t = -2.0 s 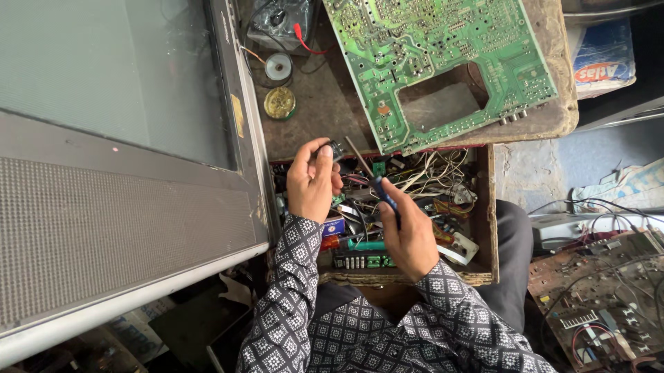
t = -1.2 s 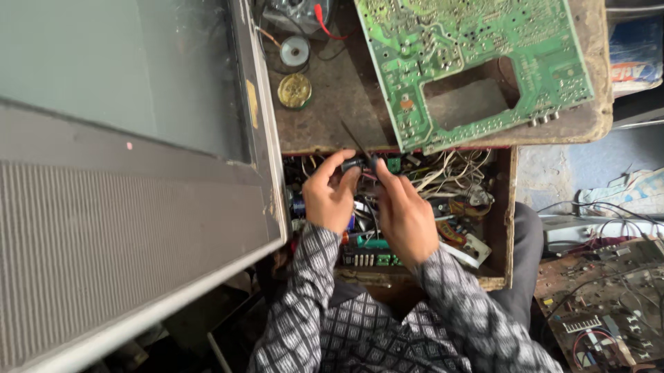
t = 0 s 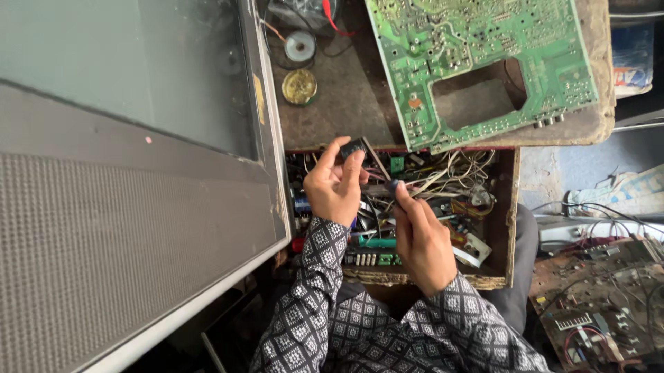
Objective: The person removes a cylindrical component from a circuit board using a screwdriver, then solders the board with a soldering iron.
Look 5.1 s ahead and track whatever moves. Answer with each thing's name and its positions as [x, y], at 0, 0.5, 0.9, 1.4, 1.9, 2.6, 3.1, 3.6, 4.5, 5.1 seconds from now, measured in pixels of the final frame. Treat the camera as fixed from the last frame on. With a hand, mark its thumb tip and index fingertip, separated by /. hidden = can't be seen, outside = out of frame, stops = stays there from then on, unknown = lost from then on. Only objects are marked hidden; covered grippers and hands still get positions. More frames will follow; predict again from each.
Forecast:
blue-handled screwdriver-like tool: [394, 185] [401, 175] [391, 172] [373, 150] [382, 163] [402, 172] [392, 167] [374, 152] [388, 184] [374, 151]
left hand: [359, 152]/[351, 137] [358, 140]/[350, 132] [358, 140]/[351, 133] [357, 142]/[350, 134] [357, 142]/[351, 135] [357, 143]/[349, 132] [357, 141]/[349, 132] stops
right hand: [396, 207]/[395, 180] [406, 196]/[408, 173] [396, 191]/[396, 169] [384, 181]/[386, 157] [389, 187]/[391, 165] [404, 196]/[413, 177] [401, 179]/[402, 160] [383, 172]/[383, 153] [391, 201]/[395, 183] [378, 174]/[380, 156]

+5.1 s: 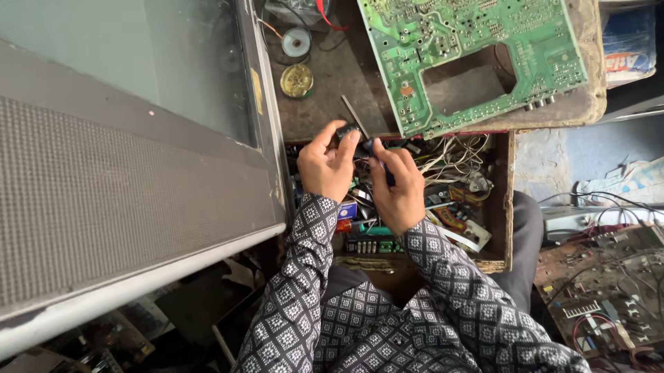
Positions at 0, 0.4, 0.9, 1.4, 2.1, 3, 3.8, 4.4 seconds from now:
blue-handled screwdriver-like tool: [370, 144] [367, 140] [379, 160] [374, 148] [383, 164] [398, 173] [382, 156] [394, 168]
left hand: [355, 130]/[346, 122] [353, 130]/[347, 123] [352, 130]/[347, 123] [354, 136]/[345, 125] [352, 137]/[345, 125] [352, 146]/[340, 125] stops
right hand: [375, 166]/[376, 148] [373, 159]/[375, 139] [381, 173]/[384, 154] [378, 165]/[380, 146] [388, 180]/[390, 160] [403, 190]/[406, 170] [387, 172]/[388, 153] [400, 186]/[402, 166]

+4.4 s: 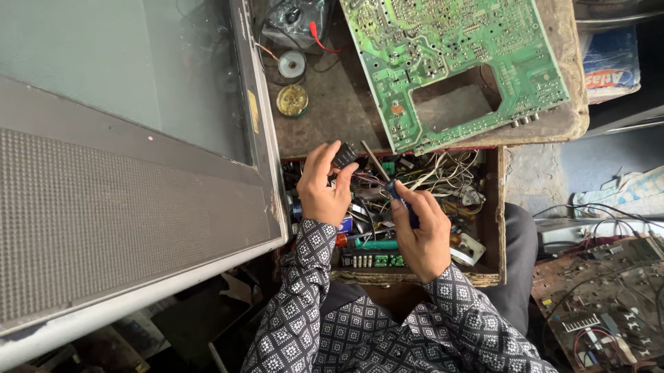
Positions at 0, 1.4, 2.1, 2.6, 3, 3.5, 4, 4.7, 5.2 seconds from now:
black cylindrical capacitor: [344, 155] [343, 159] [346, 162] [310, 297] [353, 259] [390, 253] [392, 255] [301, 268] [292, 261]
blue-handled screwdriver-like tool: [391, 185] [386, 192] [486, 243] [455, 243] [402, 239] [405, 233] stops
left hand: [353, 162]/[338, 141] [353, 162]/[342, 155] [356, 166]/[340, 152] [325, 301]/[309, 277] [362, 268]/[349, 248] [387, 264]/[380, 248] [394, 268]/[386, 246] [288, 267]/[293, 255] [284, 265]/[281, 252]
right hand: [397, 202]/[399, 184] [394, 207]/[395, 188] [490, 254]/[496, 234] [474, 252]/[475, 224] [441, 250]/[449, 216] [397, 271]/[398, 246] [399, 275]/[393, 240] [590, 237]/[596, 216] [643, 233]/[657, 212]

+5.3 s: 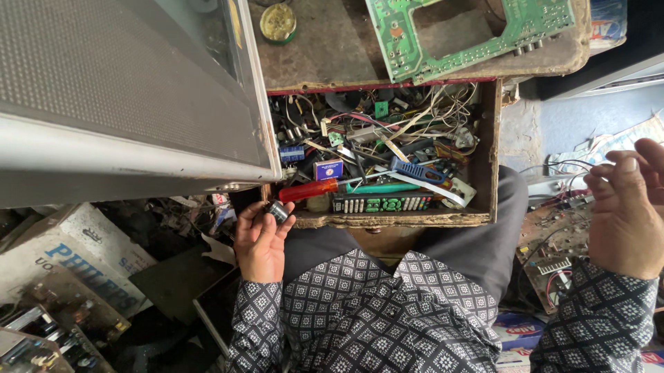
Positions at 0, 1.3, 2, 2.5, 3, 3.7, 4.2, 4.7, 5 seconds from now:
black cylindrical capacitor: [277, 211] [272, 213] [275, 212] [276, 214] [281, 213] [279, 213] [328, 205] [365, 173] [367, 168]
black remote control with green buttons: [383, 204] [383, 204] [400, 138] [421, 195] [364, 150] stops
thin metal tweezers: hidden hidden [388, 202] [388, 202] [388, 202] [388, 202] [388, 202] [402, 200] [413, 170]
left hand: [269, 216]/[264, 202] [263, 216]/[260, 202] [266, 216]/[264, 202] [267, 217]/[265, 202] [271, 217]/[269, 202] [270, 216]/[269, 202] [329, 213]/[327, 194] [369, 179]/[368, 159] [370, 176]/[360, 165]
right hand: [631, 163]/[644, 142] [441, 197]/[441, 181] [432, 143]/[438, 124] [447, 197]/[444, 180] [401, 239]/[401, 206] [407, 232]/[413, 199] [425, 198]/[430, 198] [418, 207]/[419, 200] [435, 168]/[431, 165]

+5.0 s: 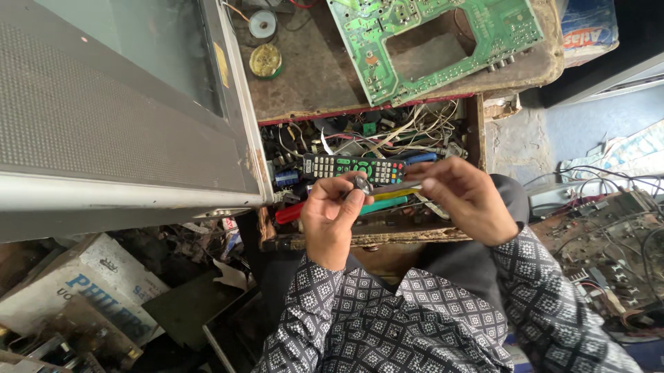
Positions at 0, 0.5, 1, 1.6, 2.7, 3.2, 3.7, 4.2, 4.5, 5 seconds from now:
black cylindrical capacitor: [358, 186] [359, 193] [369, 204] [366, 216] [359, 225] [360, 208] [362, 207] [360, 210] [357, 219] [357, 204]
thin metal tweezers: [403, 185] [408, 180] [415, 210] [393, 213] [389, 221] [401, 213] [411, 206] [401, 216] [402, 219] [399, 213]
left hand: [361, 194]/[351, 184] [372, 203]/[362, 176] [376, 214]/[377, 188] [378, 225]/[393, 194] [372, 230]/[388, 200] [370, 219]/[362, 186] [374, 217]/[361, 190] [370, 219]/[370, 195] [368, 220]/[368, 205] [374, 210]/[361, 186]
right hand: [424, 183]/[421, 180] [418, 177]/[411, 161] [416, 220]/[412, 199] [404, 222]/[401, 200] [411, 228]/[397, 208] [436, 200]/[431, 183] [419, 207]/[410, 186] [407, 223]/[407, 202] [402, 227]/[404, 210] [403, 222]/[403, 203]

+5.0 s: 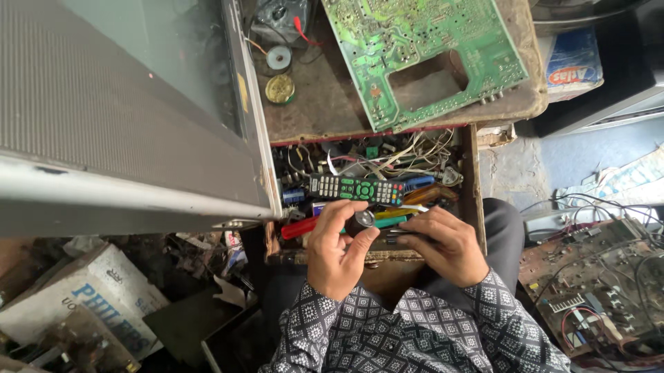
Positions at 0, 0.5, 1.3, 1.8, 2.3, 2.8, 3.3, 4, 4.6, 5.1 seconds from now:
black cylindrical capacitor: [360, 222] [387, 207] [446, 62] [410, 24] [404, 28] [396, 30] [384, 48] [385, 45] hidden hidden
large green circuit board: [418, 39] [418, 39] [418, 39] [418, 39] [418, 39] [418, 39] [418, 39] [418, 39] [411, 33] outside
left hand: [376, 227]/[364, 205] [402, 209]/[383, 206] [370, 77]/[357, 58] [387, 72]/[370, 44] [388, 72]/[368, 41] [384, 78]/[366, 47] [379, 87]/[362, 58] [377, 83]/[359, 54] [374, 90]/[354, 66] outside
right hand: [403, 241]/[403, 223] [391, 238]/[399, 192] [457, 78]/[446, 46] [420, 30]/[410, 8] [420, 32]/[404, 14] [398, 38]/[392, 17] [391, 54]/[386, 35] [382, 57]/[385, 30] [529, 78]/[539, 62] [492, 97]/[498, 71]

